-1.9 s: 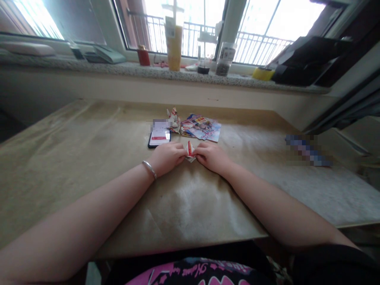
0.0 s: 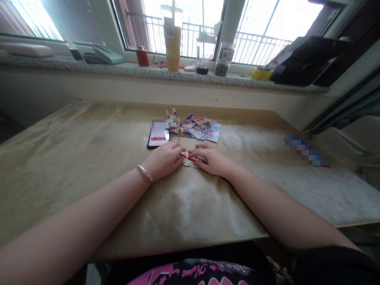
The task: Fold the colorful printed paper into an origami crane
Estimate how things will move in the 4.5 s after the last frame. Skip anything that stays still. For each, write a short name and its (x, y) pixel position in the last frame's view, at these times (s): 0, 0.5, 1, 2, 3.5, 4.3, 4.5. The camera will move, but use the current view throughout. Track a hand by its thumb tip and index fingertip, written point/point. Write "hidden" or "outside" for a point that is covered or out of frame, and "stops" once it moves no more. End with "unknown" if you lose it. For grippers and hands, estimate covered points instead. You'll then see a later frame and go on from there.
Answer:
left hand: (184, 157)/(184, 154) (183, 159)/(184, 155) (185, 154)/(188, 154) (182, 156)/(185, 161) (185, 157)/(190, 147) (185, 157)/(188, 153) (185, 156)/(188, 157)
right hand: (195, 163)/(189, 159) (192, 165)/(191, 156) (194, 159)/(194, 157) (195, 162)/(191, 160) (192, 159)/(192, 150) (195, 157)/(194, 158) (194, 156)/(192, 158)

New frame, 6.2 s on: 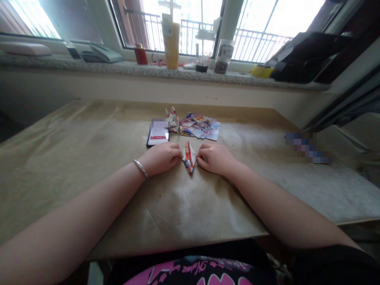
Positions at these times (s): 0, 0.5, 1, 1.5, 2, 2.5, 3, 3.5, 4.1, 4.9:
left hand: (178, 157)/(180, 160) (183, 162)/(191, 164) (184, 162)/(191, 162) (187, 161)/(182, 163) (188, 160)/(183, 162) (187, 159)/(184, 161) (188, 159)/(183, 161) (186, 157)/(184, 158) stops
right hand: (198, 160)/(198, 161) (193, 162)/(191, 154) (193, 160)/(190, 156) (193, 160)/(192, 160) (194, 159)/(193, 160) (190, 160)/(189, 161) (192, 160)/(190, 161) (192, 158)/(191, 158) stops

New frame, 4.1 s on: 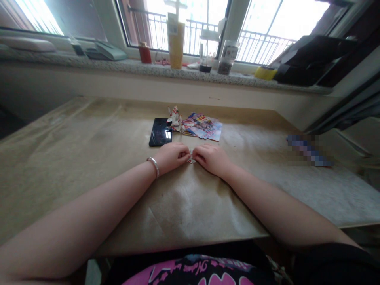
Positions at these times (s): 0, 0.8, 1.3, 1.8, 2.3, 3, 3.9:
left hand: (189, 156)/(186, 158) (188, 158)/(188, 159) (187, 160)/(186, 160) (187, 159)/(189, 160) (186, 159)/(189, 160) (186, 159)/(189, 160) (182, 161)/(186, 162)

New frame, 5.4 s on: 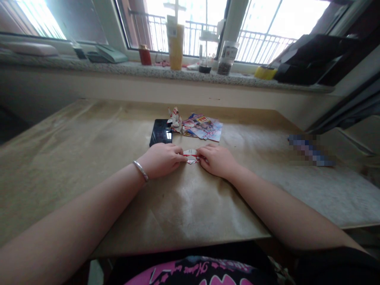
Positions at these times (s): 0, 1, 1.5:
left hand: (180, 161)/(186, 162) (193, 175)/(190, 162) (187, 170)/(189, 161)
right hand: (201, 159)/(198, 158) (193, 163)/(194, 162) (195, 165)/(195, 162)

